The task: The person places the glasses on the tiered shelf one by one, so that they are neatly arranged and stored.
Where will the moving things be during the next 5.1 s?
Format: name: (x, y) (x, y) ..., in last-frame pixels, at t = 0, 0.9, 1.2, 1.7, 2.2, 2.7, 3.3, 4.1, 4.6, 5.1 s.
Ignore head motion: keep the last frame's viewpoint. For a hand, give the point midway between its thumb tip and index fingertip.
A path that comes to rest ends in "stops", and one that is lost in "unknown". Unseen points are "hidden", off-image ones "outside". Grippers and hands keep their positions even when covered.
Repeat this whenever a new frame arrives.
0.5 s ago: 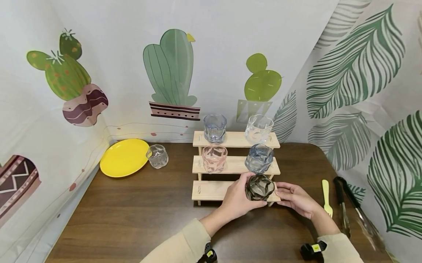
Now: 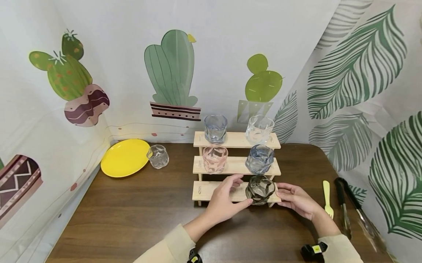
clear faceted glass: (158, 156) (158, 156) (157, 156) (160, 156) (164, 155) (164, 155) (165, 154) (168, 161) (173, 175) (197, 190)
left hand: (249, 189) (172, 161) (158, 155) (159, 154) (164, 154) (165, 154) (165, 153) (169, 159) (175, 173) (199, 190)

